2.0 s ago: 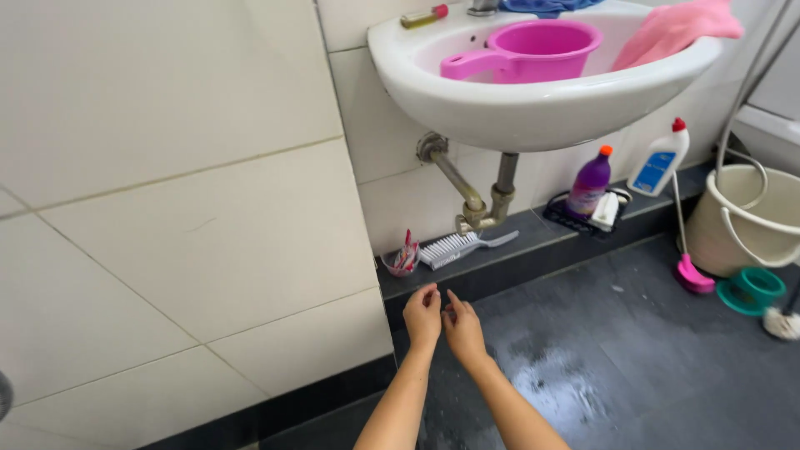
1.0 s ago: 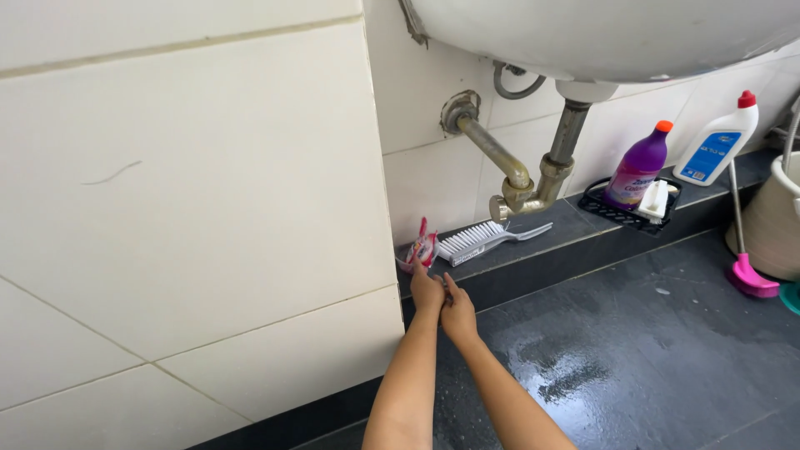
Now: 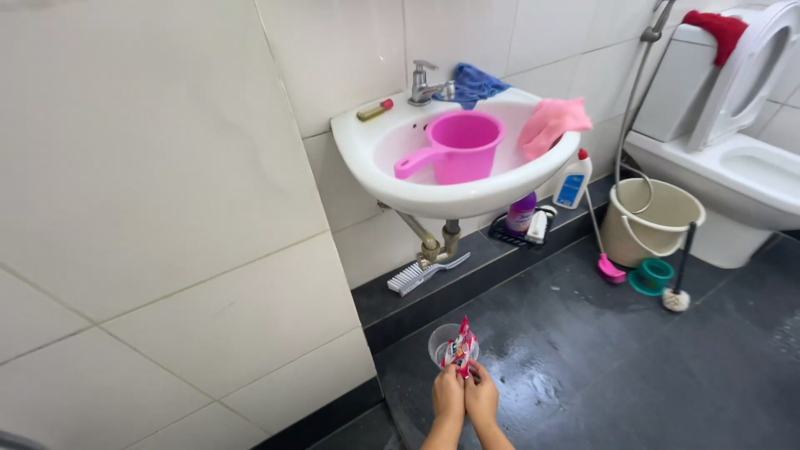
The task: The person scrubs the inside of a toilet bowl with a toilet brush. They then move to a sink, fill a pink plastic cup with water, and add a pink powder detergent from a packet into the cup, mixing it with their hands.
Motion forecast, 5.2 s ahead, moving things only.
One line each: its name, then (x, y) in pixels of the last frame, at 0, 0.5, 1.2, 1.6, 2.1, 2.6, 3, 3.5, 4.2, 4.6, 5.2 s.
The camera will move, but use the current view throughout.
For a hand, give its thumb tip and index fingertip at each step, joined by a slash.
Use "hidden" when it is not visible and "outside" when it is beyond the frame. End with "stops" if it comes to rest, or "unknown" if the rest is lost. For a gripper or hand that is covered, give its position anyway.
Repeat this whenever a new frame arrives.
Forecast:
clear plastic cup: (449, 346) (483, 340) (638, 177) (659, 77) (563, 49) (514, 19) (498, 53) (470, 98) (477, 42) stops
pink Surf detergent packet: (461, 349) (501, 346) (686, 182) (716, 65) (593, 36) outside (507, 32) (467, 74) (473, 31) stops
pink Surf detergent packet: hidden hidden hidden hidden hidden hidden hidden (477, 65) (494, 8) stops
blue striped cloth: (472, 85) (472, 85) (472, 85) (472, 85) (472, 85) (472, 85) (485, 80) (533, 71) (451, 93) (401, 116) (391, 123)
left hand: (460, 371)/(458, 368) (497, 381)/(496, 374) (654, 252)/(649, 242) (619, 99)/(597, 94) (540, 83)/(520, 86) (508, 45)/(489, 47) (500, 72)/(475, 78) (473, 104)/(455, 116) (428, 89)/(421, 99) (379, 89)/(374, 90) (366, 75)/(360, 85)
right hand: (467, 370)/(469, 358) (513, 382)/(515, 361) (660, 264)/(665, 249) (697, 155)/(692, 134) (626, 63)/(620, 52) (529, 61)/(503, 55) (515, 97)/(502, 91) (542, 59)/(543, 51) (488, 80)/(462, 63) (420, 120)/(405, 100) (410, 137)/(413, 144)

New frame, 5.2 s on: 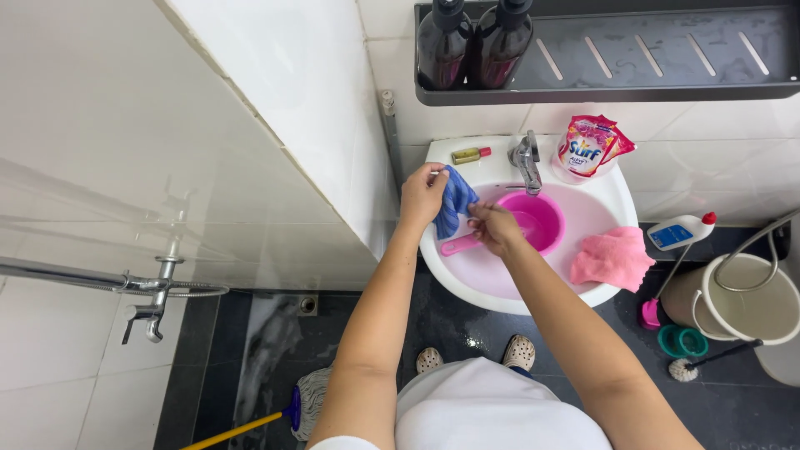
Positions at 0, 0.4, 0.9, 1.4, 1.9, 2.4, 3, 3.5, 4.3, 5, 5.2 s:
pink Surf detergent packet: (584, 146) (584, 146) (584, 146) (584, 146) (584, 146) (584, 146) (584, 146) (576, 130) (579, 167) (526, 210) (531, 205)
blue striped cloth: (452, 200) (481, 202) (488, 203) (473, 201) (452, 203) (444, 214) (435, 215) stops
pink plastic dipper with handle: (530, 224) (530, 224) (530, 224) (530, 224) (530, 224) (530, 224) (531, 212) (512, 216) (524, 227) stops
left hand: (448, 173)/(445, 169) (467, 185)/(460, 179) (493, 176)/(490, 179) (472, 172)/(473, 176) (426, 183)/(429, 170) (438, 229)/(440, 212) (513, 233)/(514, 222) (500, 227)/(488, 204) (557, 196)/(553, 189) (502, 206)/(496, 212) (513, 219)/(509, 210)
right hand: (469, 205)/(471, 206) (497, 177)/(499, 173) (499, 194)/(504, 178) (488, 208)/(498, 195) (472, 205)/(475, 201) (473, 231)/(476, 219) (532, 239)/(523, 231) (592, 135)/(596, 126) (602, 165)/(602, 164) (540, 186)/(541, 184) (551, 179)/(552, 177)

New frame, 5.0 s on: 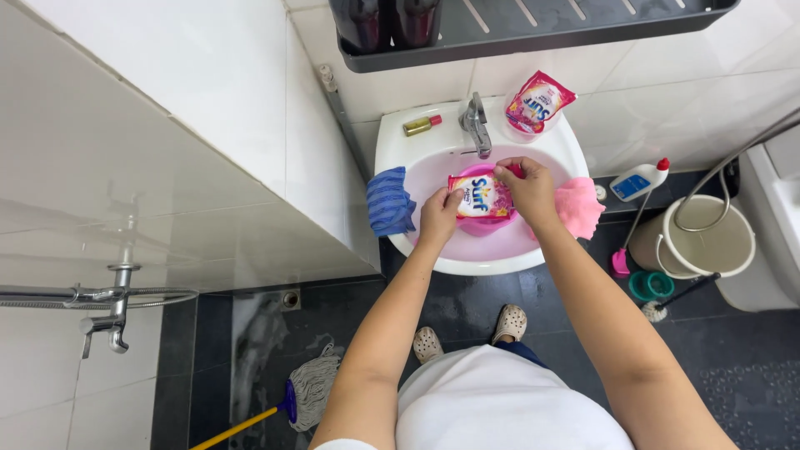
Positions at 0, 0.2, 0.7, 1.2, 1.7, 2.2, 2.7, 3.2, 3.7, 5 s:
pink Surf detergent packet: (484, 196) (487, 190) (499, 174) (517, 188) (508, 192) (514, 178) (517, 186) (508, 194) stops
left hand: (462, 194)/(458, 200) (474, 206)/(470, 198) (486, 194)/(475, 187) (496, 194)/(496, 196) (486, 194)/(485, 196) (499, 189)/(489, 182) (499, 194)/(493, 189) (491, 197)/(486, 192) (497, 198)/(489, 185) (489, 195)/(488, 192)
right hand: (495, 171)/(497, 169) (505, 164)/(506, 161) (505, 173)/(509, 160) (513, 187)/(512, 184) (508, 192)/(503, 185) (529, 185)/(527, 166) (530, 188)/(528, 164) (519, 196)/(524, 189) (516, 196)/(514, 190) (522, 185)/(518, 180)

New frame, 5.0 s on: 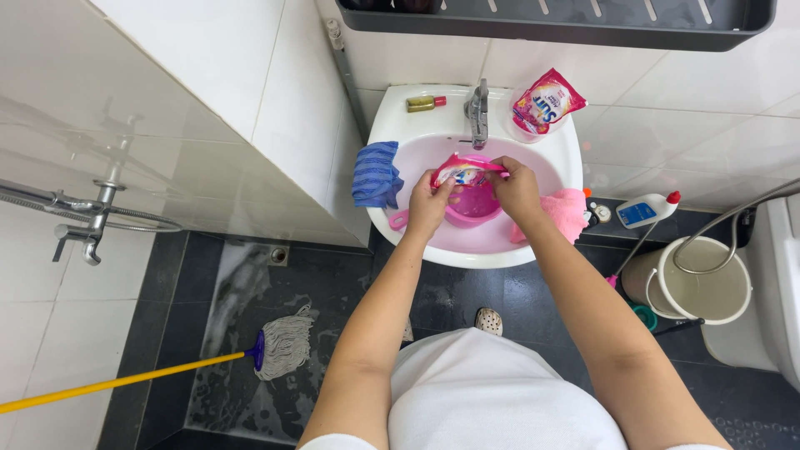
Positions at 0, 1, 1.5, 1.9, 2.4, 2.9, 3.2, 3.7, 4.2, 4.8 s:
pink Surf detergent packet: (466, 172) (453, 157) (450, 164) (453, 161) (458, 163) (455, 163) (474, 168) (512, 161) (563, 112) (550, 125)
left hand: (452, 177)/(452, 174) (453, 174)/(435, 150) (454, 178)/(447, 179) (453, 174)/(450, 176) (456, 183)/(457, 178) (447, 182)/(452, 183) (462, 178)/(451, 179) (495, 153)/(491, 146) (515, 151)/(517, 136) (540, 159)/(538, 150)
right hand: (487, 174)/(485, 168) (461, 178)/(466, 168) (463, 185)/(472, 180) (470, 181)/(475, 174) (477, 189)/(480, 175) (480, 173)/(482, 174) (485, 162)/(489, 163) (506, 179)/(513, 169) (560, 125)/(557, 123) (561, 137)/(562, 143)

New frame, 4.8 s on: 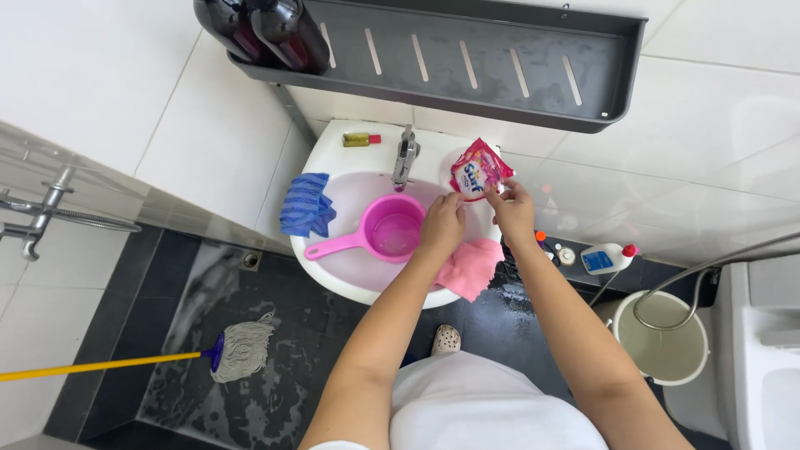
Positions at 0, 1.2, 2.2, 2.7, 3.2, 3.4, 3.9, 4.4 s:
pink Surf detergent packet: (479, 172) (458, 147) stops
pink plastic dipper with handle: (395, 228) (385, 224) (381, 212) (385, 209) (389, 201) (385, 202) (377, 209) (377, 202)
chrome faucet lever: (408, 141) (386, 128) (386, 112) stops
left hand: (461, 207)/(462, 198) (377, 193)/(381, 197) (388, 176)/(393, 186) (358, 189)/(359, 187) (363, 181)/(365, 174) (362, 180)/(363, 173) (371, 188)/(375, 181) (389, 188)/(397, 185)
right hand: (488, 186)/(491, 191) (393, 151)/(394, 150) (391, 198)/(387, 200) (391, 195)/(388, 196) (381, 222)/(379, 225) (381, 229)/(377, 232) (382, 202)/(381, 199) (394, 204)/(392, 202)

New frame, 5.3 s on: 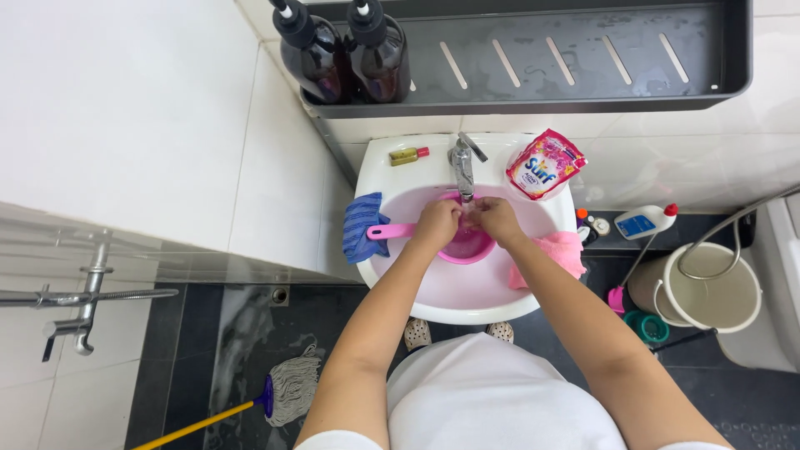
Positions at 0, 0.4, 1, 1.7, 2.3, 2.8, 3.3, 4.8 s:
left hand: (455, 207)/(458, 206) (456, 239)/(462, 235) (456, 238)/(456, 235) (450, 212)/(456, 212) (459, 233)/(458, 231) (462, 239)/(464, 240) (456, 207)/(464, 203) (467, 202)/(475, 201)
right hand: (469, 212)/(465, 208) (480, 217)/(475, 207) (473, 220)/(467, 212) (465, 217)/(460, 212) (485, 215)/(480, 208) (480, 215)/(474, 210) (464, 207)/(461, 201) (476, 209)/(471, 201)

